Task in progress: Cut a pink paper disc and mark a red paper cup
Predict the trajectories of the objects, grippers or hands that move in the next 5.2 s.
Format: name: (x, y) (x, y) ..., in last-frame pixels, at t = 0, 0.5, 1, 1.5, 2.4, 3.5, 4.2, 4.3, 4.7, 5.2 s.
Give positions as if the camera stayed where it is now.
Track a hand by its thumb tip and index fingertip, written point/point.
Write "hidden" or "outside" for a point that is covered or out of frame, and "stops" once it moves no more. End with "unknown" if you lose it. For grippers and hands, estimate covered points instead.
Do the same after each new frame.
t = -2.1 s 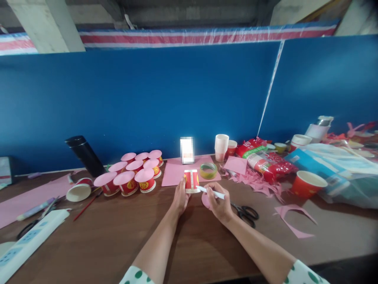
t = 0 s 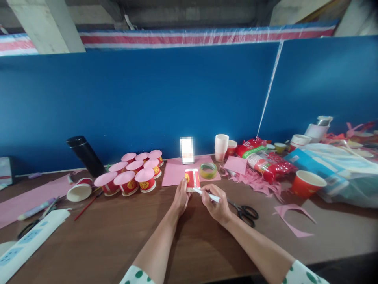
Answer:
right hand: (205, 191)/(202, 193) (206, 191)/(204, 191) (205, 191)/(203, 192) (209, 189)/(206, 191) (205, 191)/(204, 195) (207, 190)/(205, 195) (211, 186)/(208, 190) (210, 186)/(208, 189) (209, 188)/(207, 192) (207, 188)/(205, 192)

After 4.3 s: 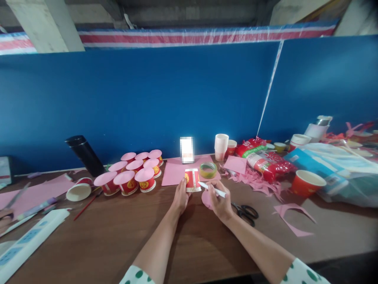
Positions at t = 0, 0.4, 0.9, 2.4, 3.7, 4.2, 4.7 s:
white marker pen: (213, 189) (211, 191) (210, 191) (209, 191) hidden (205, 189) (207, 185)
right hand: (211, 186)/(208, 189) (209, 187)/(207, 192) (207, 188)/(206, 192) (206, 189)/(202, 183) unknown

